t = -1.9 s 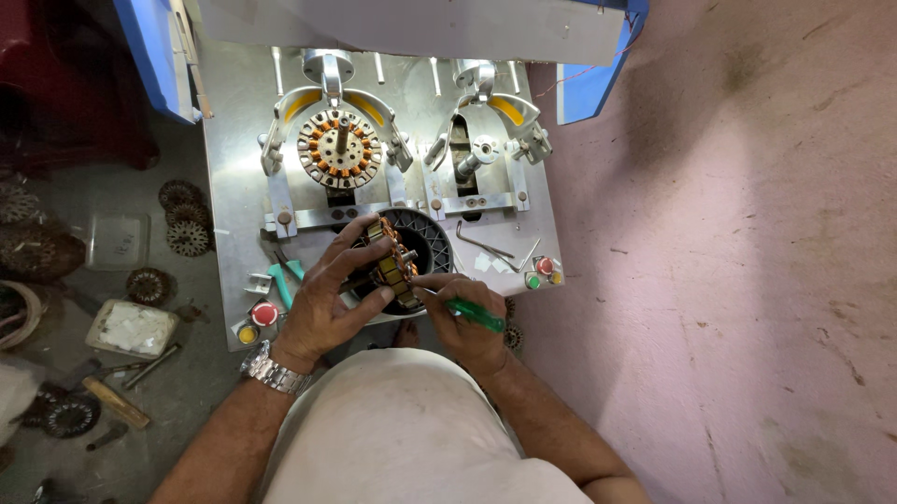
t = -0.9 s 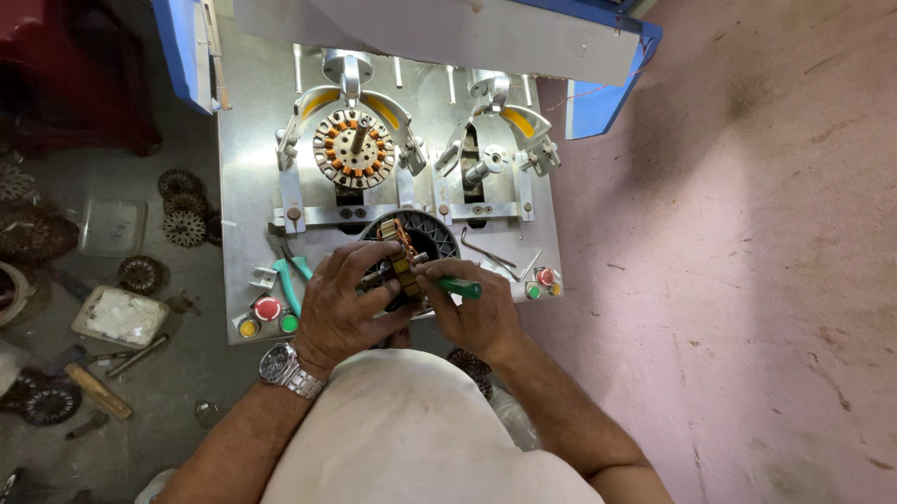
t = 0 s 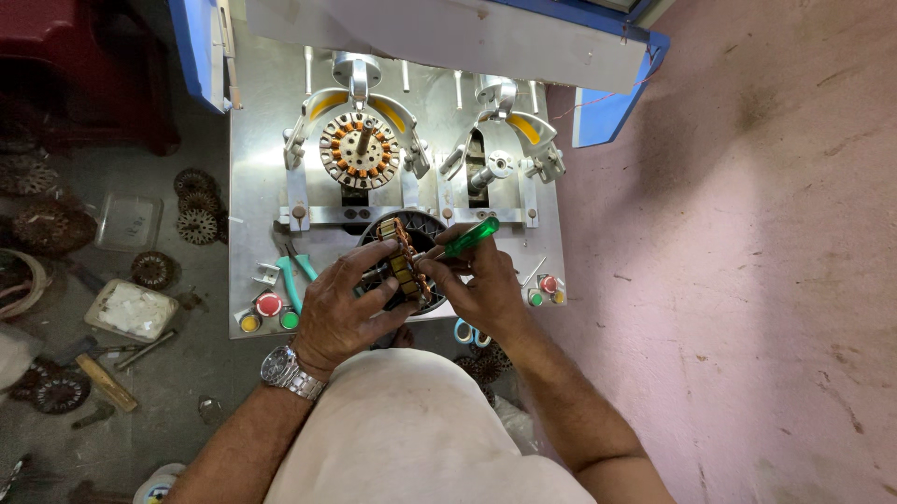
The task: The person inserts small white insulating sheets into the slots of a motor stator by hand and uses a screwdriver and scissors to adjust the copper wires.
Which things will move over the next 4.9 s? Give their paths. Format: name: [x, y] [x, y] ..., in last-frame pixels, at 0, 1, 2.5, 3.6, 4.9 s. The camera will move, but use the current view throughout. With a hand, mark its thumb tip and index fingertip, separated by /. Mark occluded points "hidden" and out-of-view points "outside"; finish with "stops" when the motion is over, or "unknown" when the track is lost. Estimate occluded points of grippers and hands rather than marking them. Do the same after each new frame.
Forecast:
green-handled screwdriver: [460, 242] [470, 261] [438, 299] stops
blue-handled scissors: [469, 329] [469, 329] [469, 329] [473, 292] [427, 321]
small white insulating sheet: hidden hidden [486, 269] [406, 273] [365, 261]
left hand: [411, 309]/[390, 285] [406, 306]/[395, 273] [381, 311]/[375, 294] [403, 285]/[395, 257] [366, 272]/[356, 253]
right hand: [427, 264]/[446, 236] [462, 288]/[472, 267] [495, 269]/[499, 265] [468, 312]/[477, 295] [447, 378]/[416, 293]

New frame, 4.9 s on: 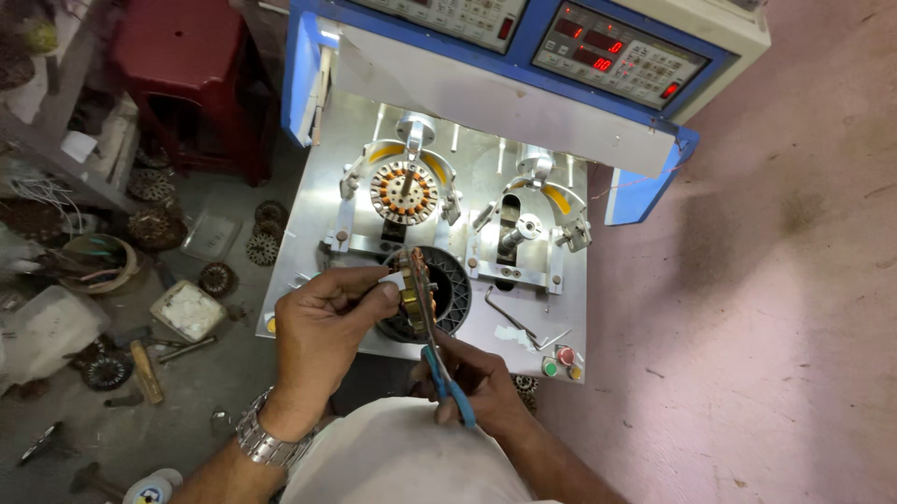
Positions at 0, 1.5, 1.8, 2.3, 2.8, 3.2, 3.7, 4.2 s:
blue-handled scissors: [435, 357] [344, 357] [484, 370] [478, 356] [472, 339] stops
small white insulating sheet: [392, 281] [229, 280] [289, 308] [360, 342] [425, 374] [419, 373] [416, 374] hidden
left hand: [390, 290]/[386, 272] [225, 292]/[228, 269] [288, 328]/[292, 300] [384, 356]/[387, 335] [415, 381]/[419, 372] [407, 378]/[415, 373] [405, 380]/[410, 371] [408, 387]/[407, 377]
right hand: [439, 419]/[431, 331] [336, 414]/[353, 331] [459, 405]/[489, 350] [476, 377]/[480, 345] [431, 384]/[433, 369] [428, 384]/[429, 374] [426, 383]/[426, 368] [423, 387]/[420, 362]

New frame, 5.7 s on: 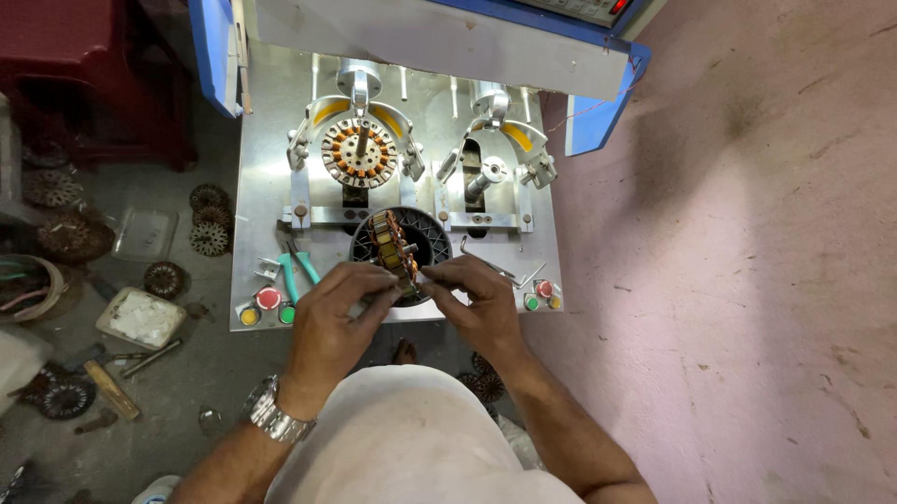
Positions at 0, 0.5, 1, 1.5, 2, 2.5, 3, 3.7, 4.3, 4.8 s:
small white insulating sheet: [419, 279] [412, 268] [408, 269] [401, 267] [403, 276] hidden hidden [403, 275] [400, 272] hidden
left hand: [395, 293]/[390, 278] [390, 280]/[384, 266] [389, 283]/[388, 244] [379, 281]/[381, 249] [378, 285]/[382, 256] [376, 286]/[379, 255] [376, 287]/[376, 256] [379, 293]/[378, 250] [372, 287]/[364, 262] [374, 289]/[369, 270]
right hand: [426, 290]/[424, 271] [418, 278]/[424, 265] [414, 277]/[418, 269] [409, 285]/[409, 269] [408, 282]/[406, 271] [408, 285]/[407, 273] [406, 287]/[409, 277] [410, 283]/[407, 273] [412, 271]/[407, 265] [401, 281]/[398, 272]

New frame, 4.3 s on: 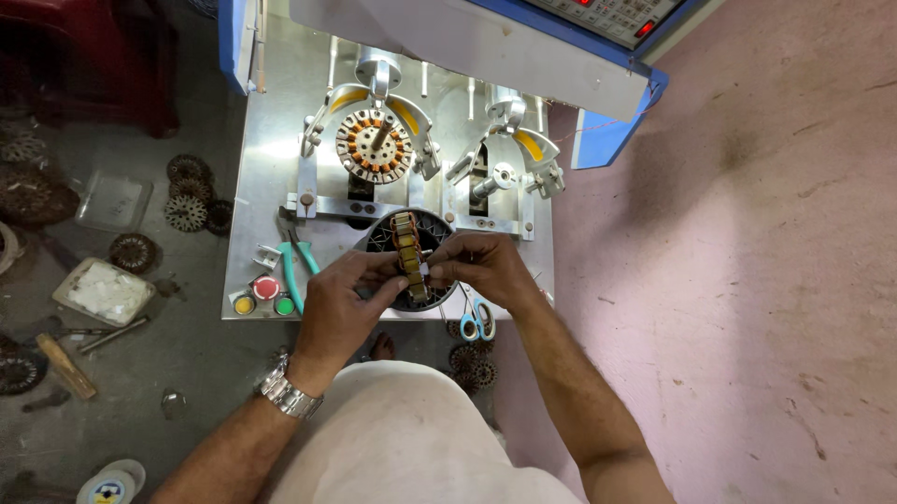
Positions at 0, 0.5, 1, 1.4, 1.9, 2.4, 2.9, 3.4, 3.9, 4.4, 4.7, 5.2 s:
copper-wound motor stator with shaft: [409, 256] [409, 262] [412, 264] [415, 262] [442, 262] [446, 257] [447, 259] [462, 260] [461, 258] stops
green-handled screwdriver: hidden hidden hidden hidden hidden hidden [536, 287] [518, 327] [493, 335] [515, 298] [524, 301] [512, 320]
left hand: [403, 283]/[396, 257] [403, 285]/[399, 266] [403, 284]/[402, 270] [400, 280]/[402, 263] [440, 313]/[429, 214] [459, 309]/[444, 202] [459, 311]/[455, 227] [447, 292]/[464, 228] [450, 288]/[469, 235] [451, 290]/[468, 238] [449, 289]/[464, 236] [446, 292]/[461, 238]
right hand: [437, 269]/[433, 263] [427, 279]/[425, 270] [425, 279]/[436, 264] [439, 269]/[444, 256] [461, 305]/[471, 289] [461, 301]/[464, 282] [508, 290]/[516, 279] [485, 308]/[510, 303] [469, 305]/[484, 309] [477, 284]/[500, 276] [484, 290]/[511, 289] [474, 297]/[497, 302]

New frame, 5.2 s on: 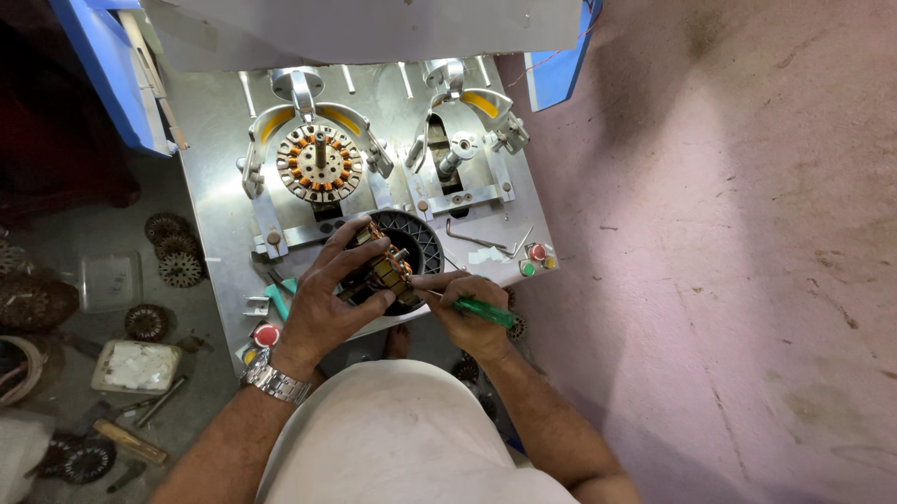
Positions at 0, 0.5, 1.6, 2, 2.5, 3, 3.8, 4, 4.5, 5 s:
copper-wound motor stator with shaft: [387, 263] [386, 265] [381, 262] [380, 265] [378, 263] [378, 261] [385, 262] [387, 261] [374, 248] [374, 248]
green-handled screwdriver: [469, 305] [473, 306] [440, 286] [459, 274] [448, 241] [450, 272] [438, 287] [430, 288] stops
left hand: [391, 299]/[385, 242] [389, 300]/[382, 244] [396, 310]/[375, 292] [397, 312]/[376, 297] [396, 310]/[372, 295] [397, 312]/[375, 297] [396, 311]/[374, 284] [398, 316]/[374, 285] [385, 310]/[356, 286] [375, 300]/[355, 280]
right hand: [426, 293]/[448, 292] [426, 293]/[448, 296] [409, 283]/[416, 272] [416, 277]/[432, 265] [412, 264]/[423, 239] [411, 278]/[424, 265] [435, 299]/[438, 283] [432, 294]/[438, 283] [486, 260]/[482, 247] [485, 263]/[482, 249]

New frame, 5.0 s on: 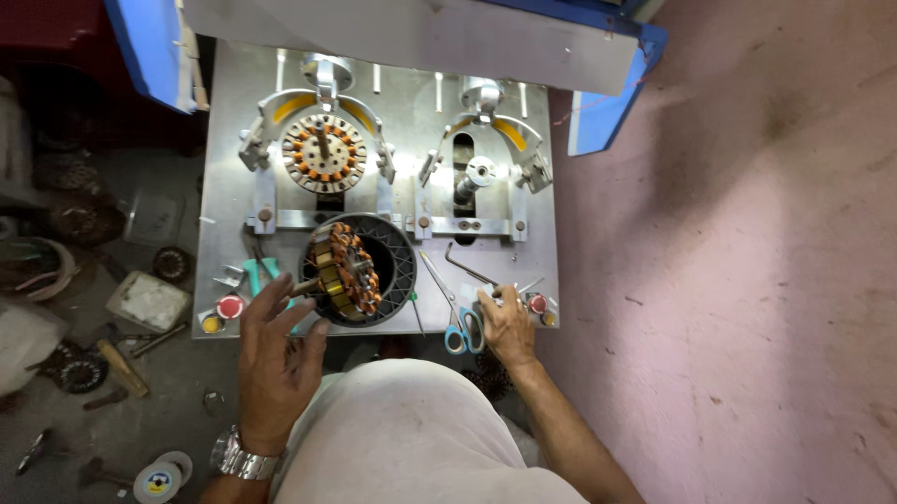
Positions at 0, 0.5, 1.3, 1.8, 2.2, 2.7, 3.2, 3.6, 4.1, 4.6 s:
blue-handled scissors: [453, 307] [453, 307] [453, 307] [453, 307] [448, 318] [450, 348] [419, 378] [418, 371] [421, 371] [433, 362]
small white insulating sheet: hidden [492, 316] [438, 334] [378, 355] [314, 342] [366, 320] [417, 316] stops
left hand: [326, 326]/[309, 300] [316, 308]/[308, 284] [402, 345]/[400, 325] [368, 360]/[373, 336] [312, 353]/[312, 329] [358, 331]/[366, 307] [408, 324]/[413, 307] [409, 320]/[413, 305] [413, 322]/[418, 305] [413, 323]/[420, 305]
right hand: [478, 308]/[479, 293] [492, 336]/[485, 313] [473, 311]/[473, 293] [439, 335]/[442, 323] [447, 346]/[452, 316] [425, 406]/[451, 339] [382, 455]/[422, 365] [379, 445]/[419, 361] [383, 442]/[424, 360] [396, 416]/[436, 350]

